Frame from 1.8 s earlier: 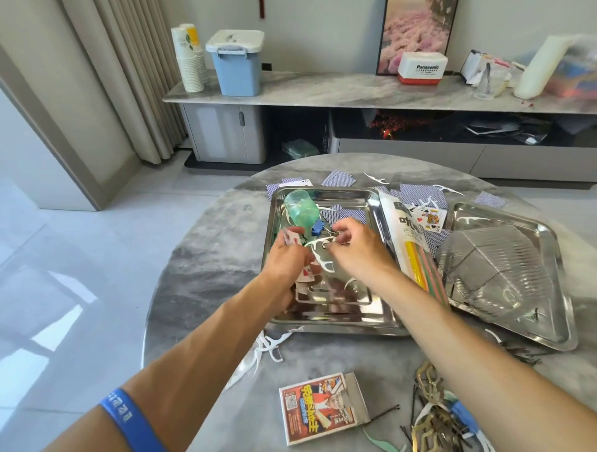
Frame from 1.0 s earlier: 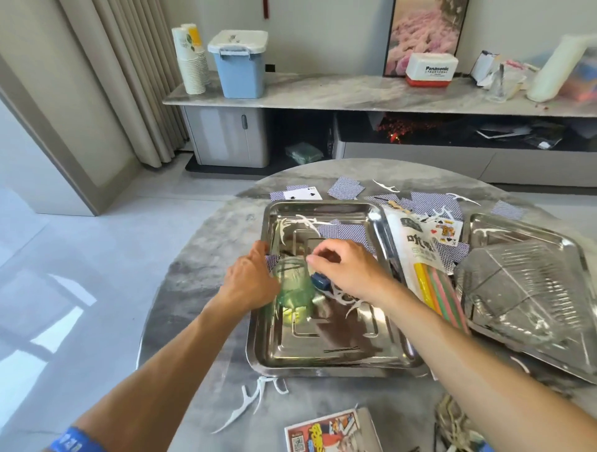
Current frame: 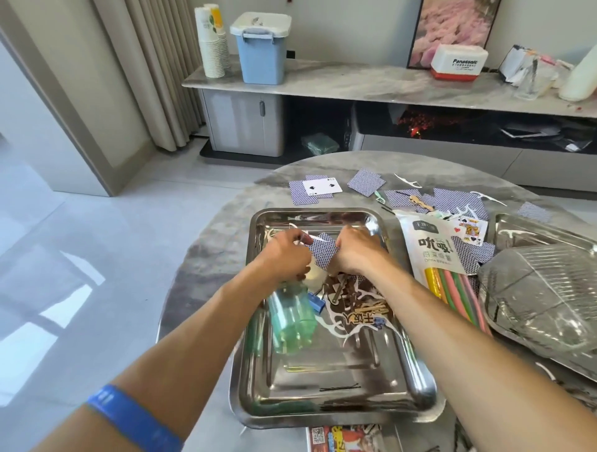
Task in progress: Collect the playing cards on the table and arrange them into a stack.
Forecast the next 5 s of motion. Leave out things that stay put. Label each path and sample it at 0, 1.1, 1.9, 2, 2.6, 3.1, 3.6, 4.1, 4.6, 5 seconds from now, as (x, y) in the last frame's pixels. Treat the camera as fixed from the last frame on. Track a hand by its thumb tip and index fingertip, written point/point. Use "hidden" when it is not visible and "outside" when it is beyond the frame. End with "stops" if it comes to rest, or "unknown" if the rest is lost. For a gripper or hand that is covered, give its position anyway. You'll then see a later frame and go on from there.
stack of playing cards: (300, 244) (311, 238) (296, 172) (299, 169) (312, 173) (300, 167) (311, 164) (328, 179) stops
blue-backed playing cards: (303, 194) (303, 194) (303, 194) (303, 194) (303, 194) (303, 194) (303, 194) (344, 184) (345, 175) (342, 176)
blue-backed playing card: (366, 183) (366, 183) (366, 183) hidden hidden hidden (351, 177) (350, 177) hidden hidden
left hand: (300, 259)/(314, 246) (330, 206)/(332, 228) (301, 191)/(305, 186) (297, 185)/(300, 179) (319, 189)/(314, 169) (302, 181)/(300, 174) (316, 178)/(321, 177) (345, 203)/(323, 176) (335, 200)/(327, 181) (334, 201)/(328, 175)
right hand: (340, 267)/(343, 242) (314, 240)/(316, 235) (334, 199)/(327, 178) (337, 187)/(329, 173) (325, 195)/(332, 189) (349, 179)/(346, 181) (363, 183)/(359, 185) (353, 187)/(357, 173) (342, 204)/(352, 184) (340, 207)/(347, 192)

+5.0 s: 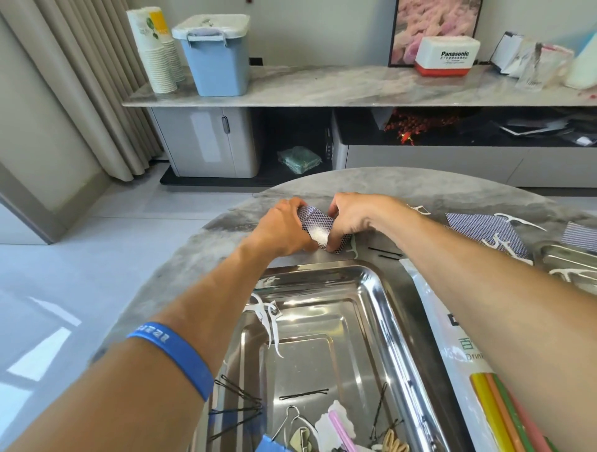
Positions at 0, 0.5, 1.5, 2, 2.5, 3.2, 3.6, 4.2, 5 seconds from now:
stack of playing cards: (306, 216) (306, 216) (315, 241) (380, 299) (416, 323) (271, 294) (355, 326) (455, 365) (474, 394)
packet of colorful straws: (485, 373) (485, 373) (485, 373) (485, 373) (506, 400) (332, 389) (285, 414) stops
small bunch of playing cards: (573, 364) (573, 364) (573, 364) (573, 364) (573, 364) (573, 364) (537, 338) (517, 329) outside
left hand: (316, 245)/(305, 209) (314, 239)/(304, 208) (344, 201)/(355, 223) (403, 277)/(402, 265) (473, 358)/(451, 337) (298, 325)/(283, 281) (519, 411)/(527, 365) (452, 389)/(464, 340) (488, 421)/(499, 386)
right hand: (324, 254)/(332, 229) (314, 246)/(318, 226) (317, 271)/(310, 243) (448, 328)/(442, 266) (453, 333)/(491, 277) (519, 319)/(509, 314) (561, 353)/(555, 343) (485, 354)/(518, 279) outside

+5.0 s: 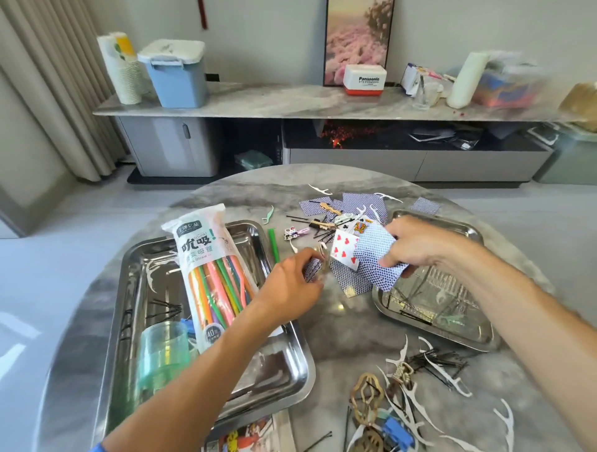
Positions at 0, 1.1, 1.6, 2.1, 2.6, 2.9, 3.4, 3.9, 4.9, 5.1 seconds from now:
stack of playing cards: (312, 268) (310, 304) (314, 330) (307, 298) (299, 301) (299, 303) (316, 310) (312, 310) (310, 253) (310, 263)
blue-backed playing cards: (350, 279) (350, 279) (350, 279) (346, 275) (337, 277) (339, 282) (331, 282) (326, 283) hidden hidden
left hand: (318, 280)/(324, 264) (288, 250)/(327, 255) (332, 311)/(341, 308) (320, 295)/(324, 268) (311, 295)/(313, 271) (313, 297)/(314, 272) (322, 301)/(326, 284) (318, 299)/(323, 290) (331, 241)/(332, 257) (307, 247)/(312, 237)
right hand: (380, 268)/(379, 253) (303, 334)/(304, 306) (307, 368)/(305, 268) (348, 272)/(352, 259) (329, 294)/(352, 274) (330, 295)/(357, 275) (330, 287)/(343, 283) (322, 279)/(335, 279) (322, 273)/(323, 262) (317, 267)/(310, 263)

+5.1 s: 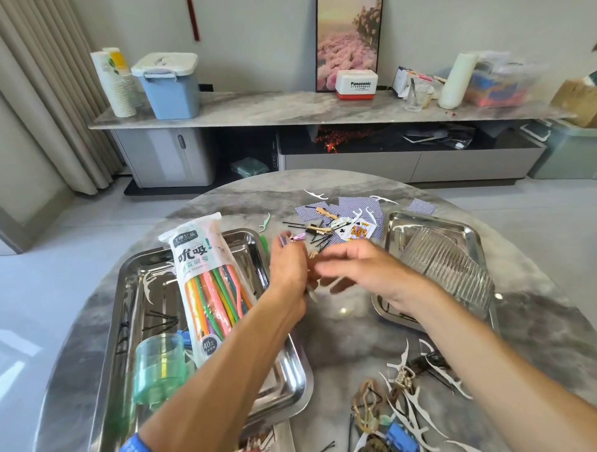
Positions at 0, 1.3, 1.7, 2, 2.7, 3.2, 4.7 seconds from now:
stack of playing cards: (306, 270) hidden hidden (291, 226) (288, 253) (294, 254) hidden
bunch of blue-backed cards: (360, 209) (332, 218) (335, 233) (319, 242) (319, 251) (347, 264) (310, 244)
left hand: (303, 254)/(307, 244) (313, 234)/(322, 221) (307, 251)/(317, 237) (286, 241)/(297, 220) (291, 267)/(301, 240) (320, 258)/(312, 246) (316, 274)/(305, 256)
right hand: (312, 275)/(305, 272) (359, 235)/(338, 220) (359, 244)/(337, 226) (324, 272)/(318, 228) (323, 266)/(325, 241) (338, 247)/(347, 236) (324, 263)/(322, 247)

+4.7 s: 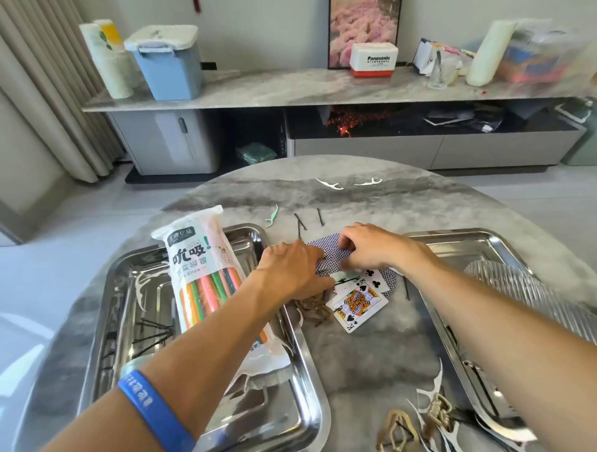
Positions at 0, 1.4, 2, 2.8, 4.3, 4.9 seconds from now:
king playing card: (358, 304) (359, 299) (363, 298) (386, 277) hidden hidden
bunch of blue-backed cards: (330, 252) (362, 274) (362, 274) (362, 274) (357, 286) (361, 277)
left hand: (331, 277)/(318, 256) (365, 317)/(334, 274) (366, 316)/(335, 275) (349, 273)/(340, 251) (351, 313)/(343, 254) (350, 304)/(341, 250)
right hand: (340, 264)/(338, 245) (356, 297)/(363, 279) (353, 303)/(366, 282) (385, 272)/(382, 265) (367, 281)/(363, 261) (372, 281)/(372, 265)

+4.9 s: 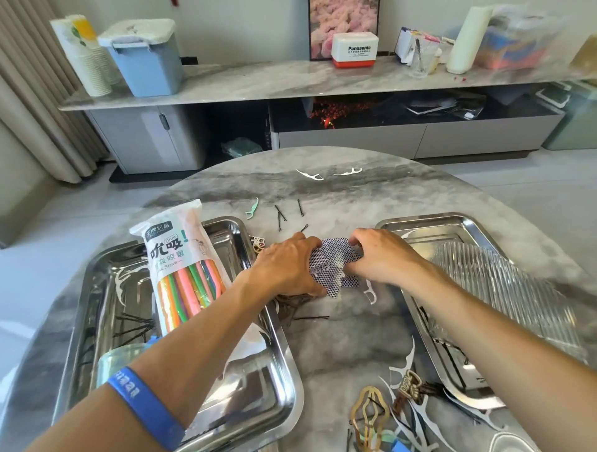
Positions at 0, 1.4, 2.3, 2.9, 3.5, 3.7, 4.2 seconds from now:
stack of playing cards: hidden (273, 220) (294, 382) (283, 392) (291, 383) (297, 369) (284, 267)
bunch of blue-backed cards: (333, 263) (359, 213) hidden hidden hidden hidden hidden
left hand: (328, 290)/(320, 238) (301, 213)/(295, 209) (280, 293)/(327, 315) (306, 348)/(327, 331) (317, 364)/(326, 357) (321, 354)/(330, 342) (302, 284)/(303, 265)
right hand: (349, 267)/(350, 252) (369, 221)/(369, 202) (265, 415)/(270, 358) (306, 389)/(284, 365) outside/(260, 294) (297, 424)/(257, 285) (327, 258)/(326, 249)

